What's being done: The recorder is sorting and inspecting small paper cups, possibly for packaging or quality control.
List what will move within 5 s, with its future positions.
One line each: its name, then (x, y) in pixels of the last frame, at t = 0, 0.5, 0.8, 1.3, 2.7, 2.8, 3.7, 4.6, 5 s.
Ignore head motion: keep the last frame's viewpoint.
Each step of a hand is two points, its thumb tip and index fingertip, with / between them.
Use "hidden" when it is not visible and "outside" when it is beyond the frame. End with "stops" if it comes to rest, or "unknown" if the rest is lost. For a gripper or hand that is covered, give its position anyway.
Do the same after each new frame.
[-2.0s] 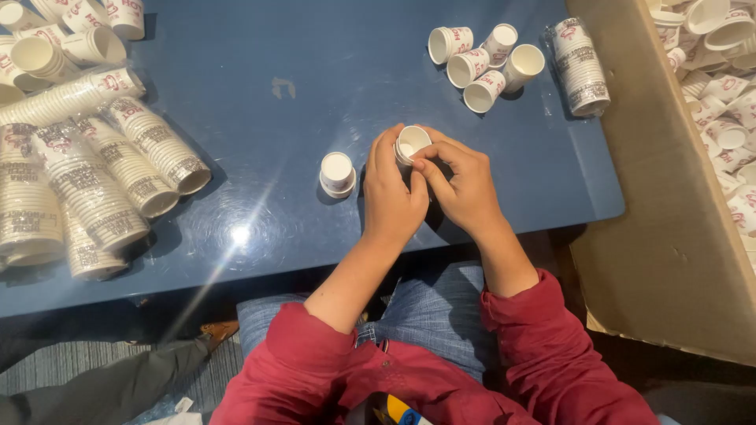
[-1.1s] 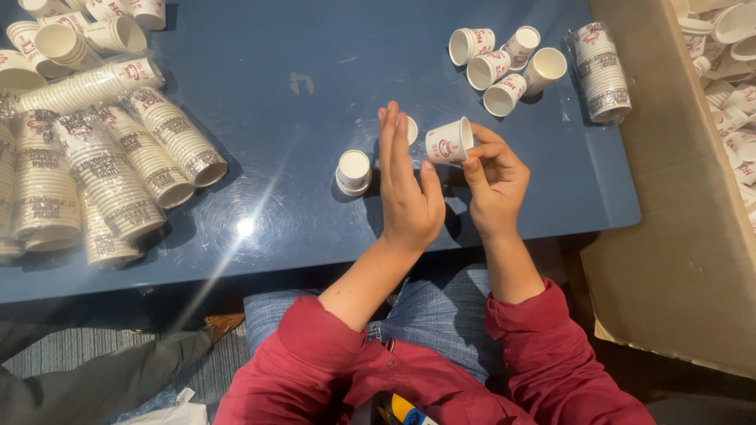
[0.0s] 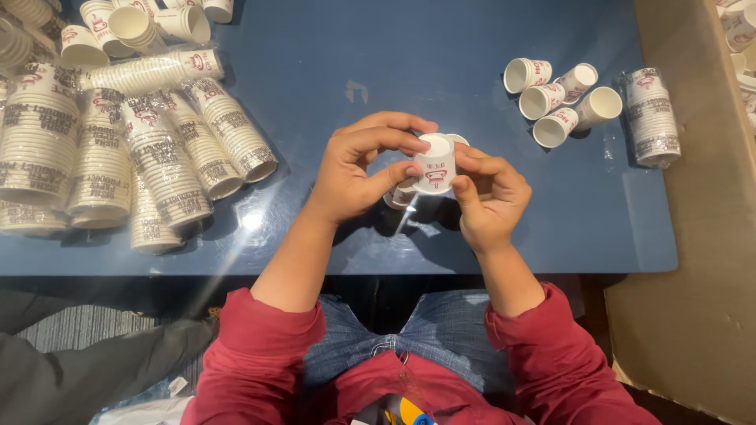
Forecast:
small white paper cup with red print: (433, 164) (419, 178) (417, 177) (405, 184) hidden hidden (406, 187) stops
small white paper cup with red print: (457, 143) (457, 143) (457, 143) (457, 143) (450, 154) (447, 152) (478, 134) (472, 131) (443, 125)
small white paper cup with red print: hidden hidden hidden hidden hidden hidden (388, 134) (359, 127) (352, 120)
left hand: (420, 167)/(424, 146) (400, 186)/(408, 170) (397, 181)/(407, 165) (388, 185)/(394, 176) (439, 172)/(442, 146) (441, 170)/(441, 140) (385, 152)/(381, 113) (360, 152)/(345, 124) (359, 151)/(334, 104)
right hand: (455, 179)/(461, 160) (425, 191)/(437, 169) (424, 188)/(434, 169) (413, 194)/(418, 178) (457, 171)/(458, 161) (458, 170)/(458, 163) (505, 141)/(505, 121) (454, 158)/(454, 116) (439, 154)/(433, 106)

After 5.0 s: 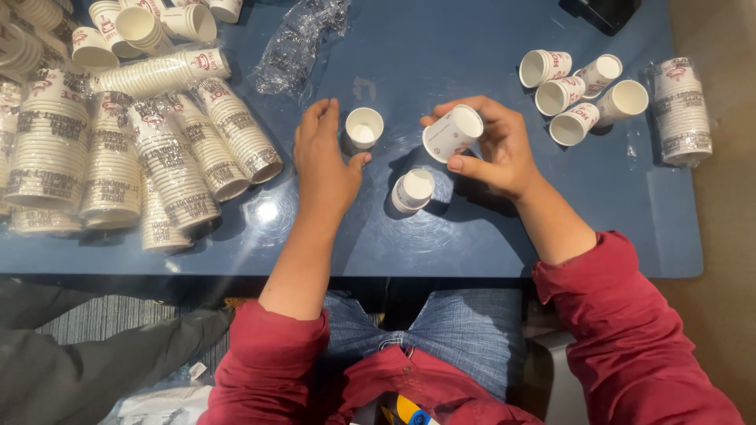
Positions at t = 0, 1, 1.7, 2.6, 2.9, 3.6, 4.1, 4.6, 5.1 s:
small white paper cup with red print: (452, 132) (423, 153) (423, 155) (420, 169) (417, 171) (415, 176) stops
small white paper cup with red print: (363, 129) (363, 129) (363, 129) (363, 129) (363, 129) (363, 129) (363, 129) (395, 143) (429, 157)
left hand: (366, 156)/(340, 108) (415, 177)/(411, 132) (414, 167)/(413, 138) (407, 174)/(415, 167) (405, 176)/(413, 167) (406, 187)/(409, 181) (379, 159)/(382, 106) (398, 161)/(371, 133) (419, 180)/(408, 167)
right hand: (448, 164)/(442, 114) (450, 157)/(456, 139) (444, 177)/(441, 138) (435, 192)/(433, 169) (433, 195)/(432, 172) (436, 204)/(433, 188) (438, 175)/(410, 130) (437, 182)/(433, 137) (447, 169)/(457, 138)

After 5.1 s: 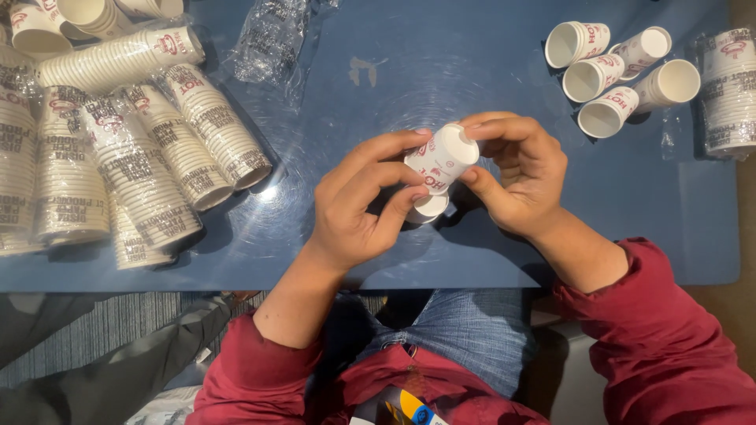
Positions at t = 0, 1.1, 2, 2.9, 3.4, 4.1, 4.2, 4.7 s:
small white paper cup with red print: (442, 158) (447, 200) (440, 200) (447, 195) stops
small white paper cup with red print: (607, 112) (607, 112) (607, 112) (607, 112) (607, 112) (527, 125) (510, 129) (476, 120)
small white paper cup with red print: (592, 78) (592, 78) (592, 78) (592, 78) (592, 78) (500, 101) (480, 109) (442, 108)
short stack of HOT paper cups: (576, 44) (576, 44) (576, 44) (576, 44) (576, 44) (490, 70) (468, 78) (409, 75)
small white paper cup with red print: (643, 51) (643, 51) (643, 51) (643, 51) (643, 51) (524, 49) (498, 56) (429, 41)
short stack of white paper cups: (669, 85) (669, 85) (669, 85) (669, 85) (669, 85) (543, 83) (520, 87) (466, 58)
left hand: (430, 187)/(417, 173) (426, 202)/(432, 197) (413, 202)/(421, 198) (404, 215)/(414, 197) (538, 81)/outside (478, 136)/(522, 22) (460, 142)/(489, 33) (438, 86)/(418, 23)
right hand: (462, 170)/(476, 133) (448, 222)/(462, 189) (445, 219)/(451, 188) (469, 211)/(465, 167) (698, 80)/outside (513, 160)/(530, 58) (499, 165)/(500, 64) (490, 157)/(480, 26)

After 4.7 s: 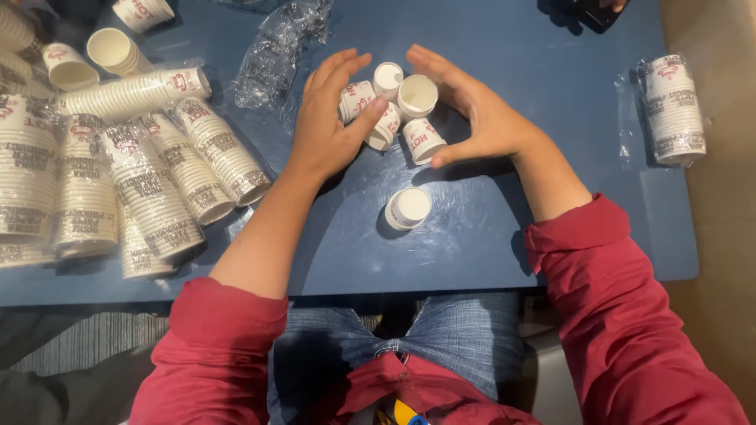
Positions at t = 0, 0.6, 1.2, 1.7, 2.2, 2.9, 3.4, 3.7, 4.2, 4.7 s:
small white paper cup with red print: (423, 141) (409, 137) (415, 134) (410, 136) (387, 107) (399, 128) (410, 178) (418, 188) (410, 192) (406, 201)
small white paper cup with red print: hidden hidden hidden (426, 140) (427, 131) (420, 125) (412, 118) stops
small white paper cup with red print: (383, 126) (349, 97) stops
short stack of HOT paper cups: (357, 102) (342, 94) (317, 81) stops
left hand: (386, 112)/(366, 62) (390, 120)/(386, 106) (408, 158)/(412, 118) (402, 146)/(406, 121) (392, 123)/(370, 79) (390, 144)/(384, 129) (389, 182)/(390, 158) (397, 204)/(402, 187) (393, 203)/(398, 183) (390, 210)/(399, 196)
right hand: (434, 170)/(413, 62) (415, 146)/(447, 126) (422, 160)/(433, 113) (425, 167)/(424, 121) (430, 164)/(431, 123) (423, 142)/(433, 126) (427, 202)/(435, 125) (425, 219)/(432, 151) (428, 219)/(425, 182) (424, 224)/(425, 194)

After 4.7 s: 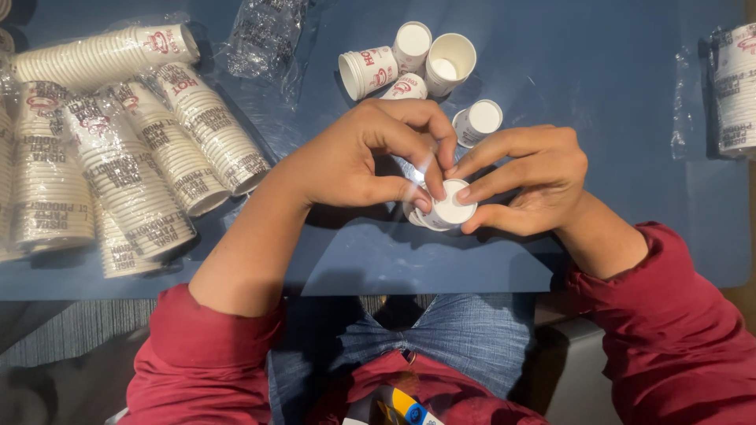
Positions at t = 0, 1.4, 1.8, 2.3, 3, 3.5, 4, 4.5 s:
small white paper cup with red print: (478, 122) (476, 119) (470, 127) (475, 145) (446, 133) (495, 150) (466, 168) (464, 205)
left hand: (427, 210)/(439, 197) (432, 128)/(422, 124) (439, 130)/(428, 120) (455, 148)/(465, 108) (435, 149)/(448, 131) (468, 152)/(465, 92) (454, 177)/(454, 141) (444, 225)/(449, 196)
right hand: (464, 226)/(467, 191) (471, 145)/(480, 95) (462, 153)/(463, 112) (473, 171)/(516, 128) (485, 182)/(499, 119) (494, 141)/(525, 138) (502, 189)/(505, 151) (468, 222)/(497, 175)

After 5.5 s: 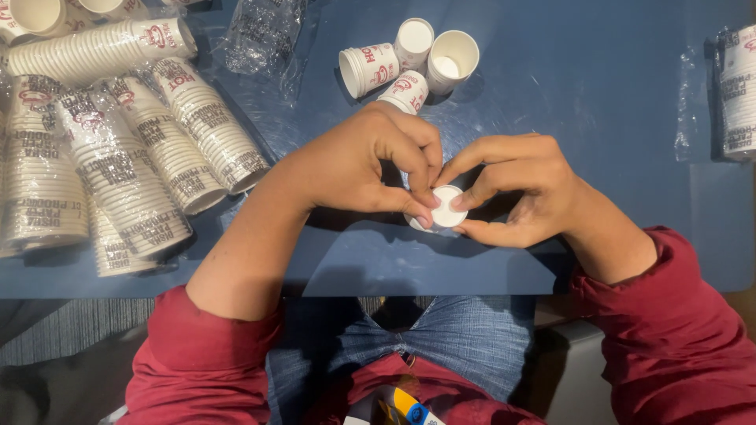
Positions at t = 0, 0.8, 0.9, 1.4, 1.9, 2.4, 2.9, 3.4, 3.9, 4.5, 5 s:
small white paper cup with red print: (404, 93) (413, 97) (411, 107) (437, 122) (440, 127) (443, 124) (471, 101) (527, 72) (508, 102) (497, 170) (489, 160)
small white paper cup with red print: hidden hidden hidden hidden hidden hidden (442, 96) (435, 102) (398, 101) (405, 92) (405, 92)
left hand: (426, 223)/(424, 206) (430, 152)/(428, 110) (426, 147)/(414, 120) (442, 158)/(418, 121) (438, 162)/(458, 97) (436, 154)/(453, 91) (438, 115)/(423, 91) (410, 103)/(404, 78) (386, 115)/(379, 109) (486, 201)/(486, 139) (476, 189)/(470, 143)
right hand: (455, 225)/(467, 207) (439, 167)/(435, 119) (439, 170)/(432, 119) (447, 149)/(452, 105) (448, 146)/(460, 98) (450, 141)/(465, 95) (471, 127)/(492, 79) (531, 88)/(551, 45) (521, 116)/(535, 73) (510, 220)/(539, 142) (532, 175)/(522, 124)

